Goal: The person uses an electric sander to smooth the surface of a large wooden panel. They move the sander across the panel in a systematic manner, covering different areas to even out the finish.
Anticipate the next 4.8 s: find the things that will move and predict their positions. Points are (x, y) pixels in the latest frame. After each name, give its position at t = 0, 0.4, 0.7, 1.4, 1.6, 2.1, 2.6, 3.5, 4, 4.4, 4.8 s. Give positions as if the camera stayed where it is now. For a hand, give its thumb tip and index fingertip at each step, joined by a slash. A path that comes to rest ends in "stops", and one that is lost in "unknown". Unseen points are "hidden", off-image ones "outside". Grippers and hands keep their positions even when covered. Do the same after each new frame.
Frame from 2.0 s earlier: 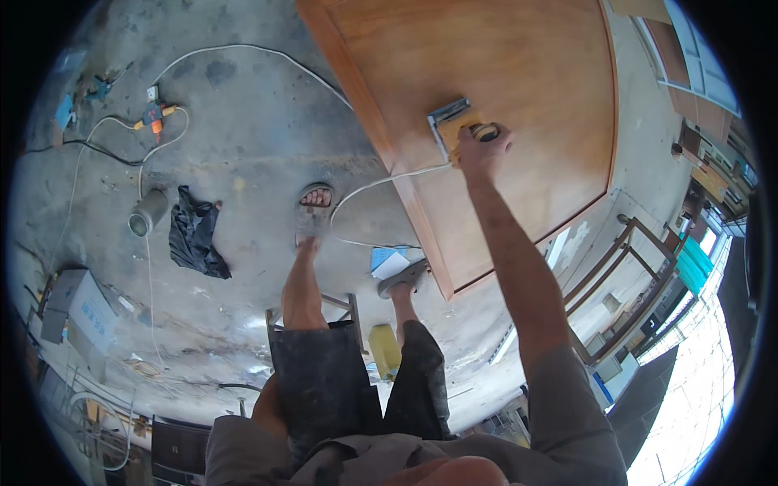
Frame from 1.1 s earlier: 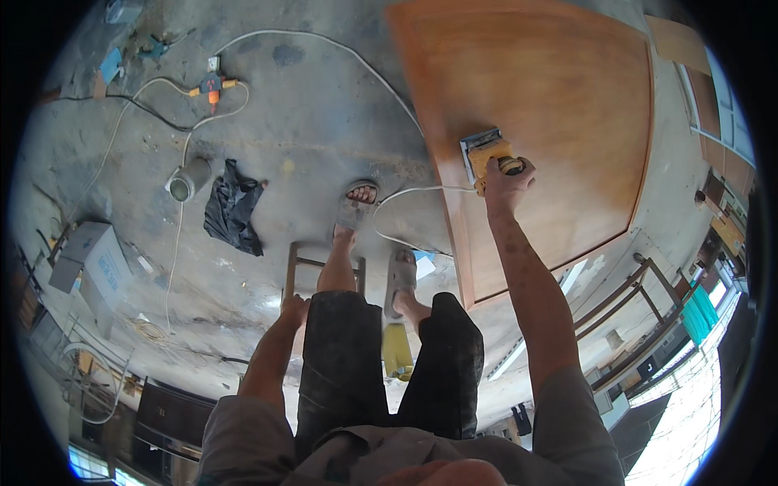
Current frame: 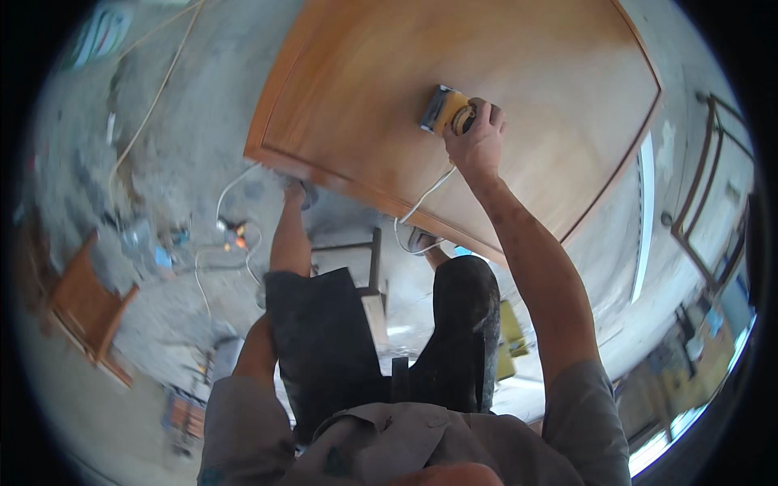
yellow corded electric sander: (450, 112) (443, 133) (461, 124) (428, 163) (430, 167) (367, 140) (424, 173) (443, 152) (435, 150) (410, 166) (424, 142)
wooden stool: (350, 282) (336, 271) (340, 262) (338, 234) (342, 229) stops
small folded piece of sandpaper: hidden hidden hidden hidden hidden (253, 81) (276, 77) (294, 101) (304, 111) (310, 122) (313, 115)
left hand: (312, 191)/(311, 193) (286, 204)/(285, 205) (264, 220)/(263, 220) (209, 207)/(210, 201) (159, 198)/(156, 187) (253, 80)/(255, 65) (280, 79)/(283, 66) (297, 105)/(300, 94) (307, 116)/(310, 106) (313, 126)/(315, 115) (315, 123)/(316, 113)
right hand: (452, 123)/(476, 99) (440, 147)/(465, 124) (459, 135)/(484, 115) (429, 165)/(453, 147) (428, 171)/(452, 154) (366, 145)/(388, 125) (427, 177)/(450, 164) (443, 154)/(467, 144) (439, 151)/(463, 141) (414, 168)/(436, 156) (428, 145)/(451, 131)

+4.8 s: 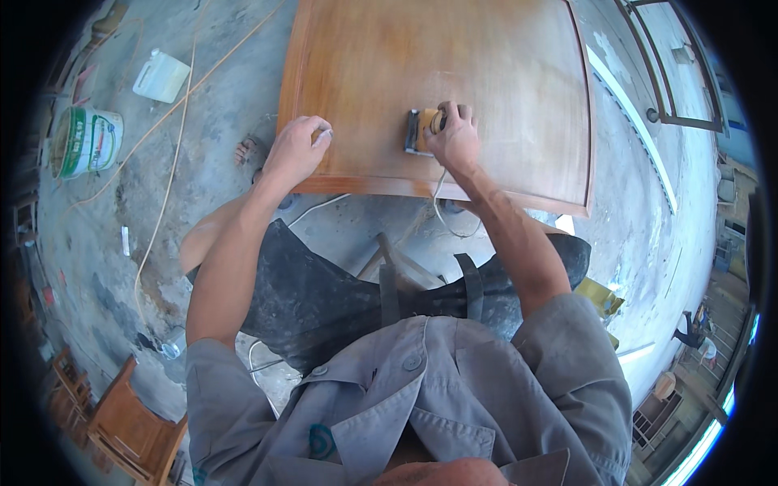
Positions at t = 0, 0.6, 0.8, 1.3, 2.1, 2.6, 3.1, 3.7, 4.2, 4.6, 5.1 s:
yellow corded electric sander: (425, 131) (417, 130) (413, 151) (383, 154) (383, 119) (382, 135) (380, 151) (400, 151) (412, 134) (424, 127) (436, 152)
right hand: (430, 132)/(441, 109) (422, 130)/(434, 108) (419, 152)/(431, 129) (385, 156)/(396, 131) (386, 118)/(399, 93) (384, 134)/(396, 110) (383, 152)/(393, 127) (405, 150)/(416, 126) (416, 133)/(429, 109) (428, 126)/(440, 103) (439, 154)/(453, 133)

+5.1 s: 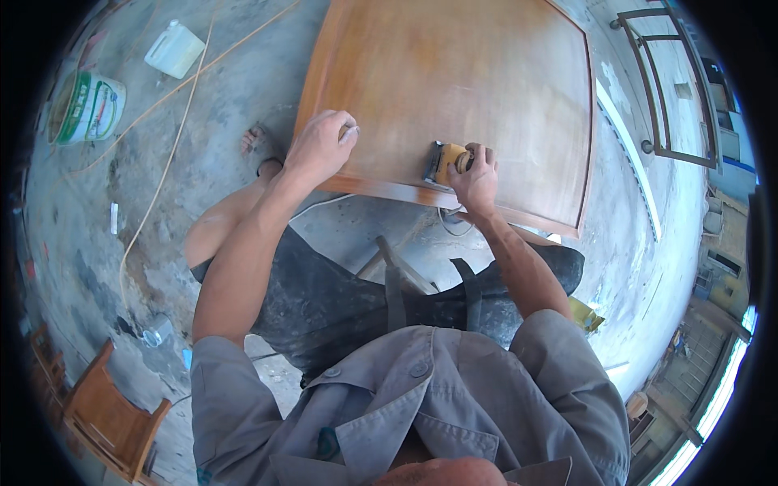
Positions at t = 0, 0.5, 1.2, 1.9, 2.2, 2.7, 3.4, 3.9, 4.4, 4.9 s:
yellow corded electric sander: (449, 164) (377, 153) (358, 115) (348, 107) (334, 111) (328, 139) (340, 104) (330, 131) (331, 135) (329, 145)
small folded piece of sandpaper: (349, 131) (335, 115) (329, 107) (292, 86) (290, 88) (291, 88) (294, 86) (302, 84) stops
left hand: (354, 132)/(350, 127) (339, 114)/(335, 110) (333, 108)/(328, 102) (299, 82)/(296, 78) (297, 84)/(293, 79) (296, 83)/(293, 81) (298, 82)/(294, 76) (307, 82)/(302, 76) stops
right hand: (451, 166)/(467, 148) (380, 157)/(393, 133) (355, 112)/(371, 96) (349, 100)/(364, 83) (334, 105)/(350, 86) (328, 137)/(341, 115) (337, 97)/(353, 80) (329, 131)/(343, 108) (330, 131)/(345, 110) (332, 144)/(341, 120)

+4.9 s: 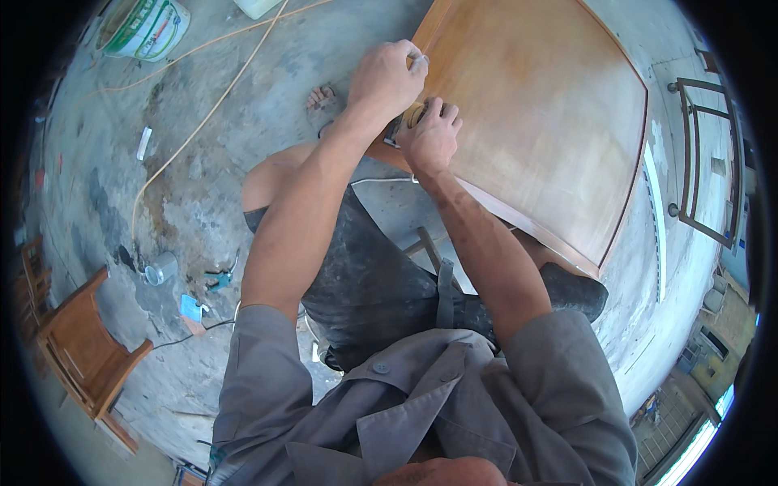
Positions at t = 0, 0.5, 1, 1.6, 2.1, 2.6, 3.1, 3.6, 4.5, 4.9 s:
yellow corded electric sander: (410, 125) (419, 109) (436, 99) (451, 109) (455, 119) (466, 137) (469, 150) (473, 159) (499, 141) (502, 149)
small folded piece of sandpaper: (417, 62) (412, 62) (412, 64) (412, 67) (415, 69) (417, 76) (423, 79) (414, 82) (415, 86) (410, 89)
left hand: (422, 62)/(414, 56) (419, 61)/(410, 56) (419, 62)/(409, 57) (421, 66)/(412, 59) (423, 68)/(414, 62) (421, 74)/(412, 68) (427, 77)/(418, 71) (422, 80)/(415, 74) (425, 87)/(418, 83) (418, 88)/(413, 83)
right hand: (413, 125)/(428, 105) (420, 110)/(436, 92) (438, 98)/(456, 82) (451, 109)/(471, 95) (459, 118)/(478, 103) (468, 137)/(488, 121) (472, 151)/(492, 134) (475, 160)/(496, 143) (501, 142)/(520, 130) (503, 149)/(522, 136)

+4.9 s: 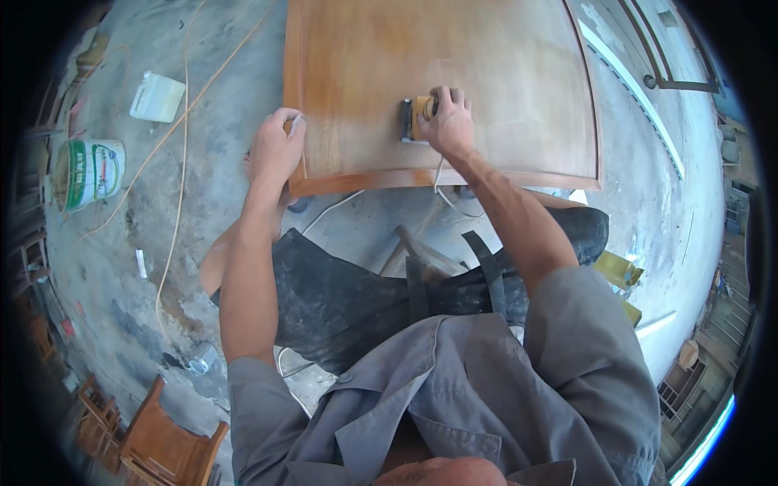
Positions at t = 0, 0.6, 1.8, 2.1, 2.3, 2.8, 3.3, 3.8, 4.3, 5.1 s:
yellow corded electric sander: (421, 119) (432, 119) (419, 143) (430, 131) (431, 111) (430, 145) (450, 136) (456, 127) (465, 123) (454, 70)
left hand: (299, 119)/(296, 115) (306, 120)/(302, 117) (426, 132)/(413, 118) (432, 119)/(422, 110) (432, 95)/(421, 89) (427, 135)/(422, 130) (450, 127)/(444, 121) (461, 116)/(453, 109) (470, 115)/(462, 110) (462, 58)/(450, 51)
right hand: (421, 118)/(432, 95) (434, 119)/(444, 95) (423, 225)/(429, 192) (430, 273)/(425, 273) (426, 274)/(421, 275) (430, 278)/(430, 278) (430, 267)/(425, 268) (427, 269)/(422, 269) (430, 269)/(426, 271) (436, 258)/(434, 248)

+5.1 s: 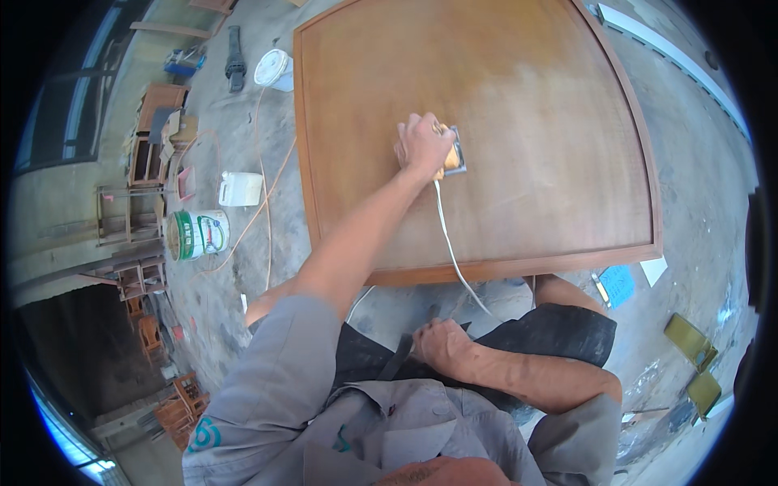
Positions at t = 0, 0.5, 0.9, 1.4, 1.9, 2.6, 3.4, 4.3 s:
yellow corded electric sander: (445, 151) (435, 195) (420, 123) (421, 181) (424, 173) (435, 224) (441, 201) (419, 135)
left hand: (449, 135)/(436, 129) (438, 187)/(431, 184) (420, 102)/(409, 97) (424, 172)/(414, 164) (428, 160)/(418, 152) (438, 222)/(432, 216) (444, 196)/(435, 187) (424, 114)/(410, 113)
right hand: (423, 350)/(426, 339) (416, 360)/(415, 354) (417, 361)/(419, 350) (412, 360)/(416, 346) (419, 354)/(418, 346) (417, 360)/(417, 351) (417, 351)/(418, 341) (423, 316)/(426, 296)

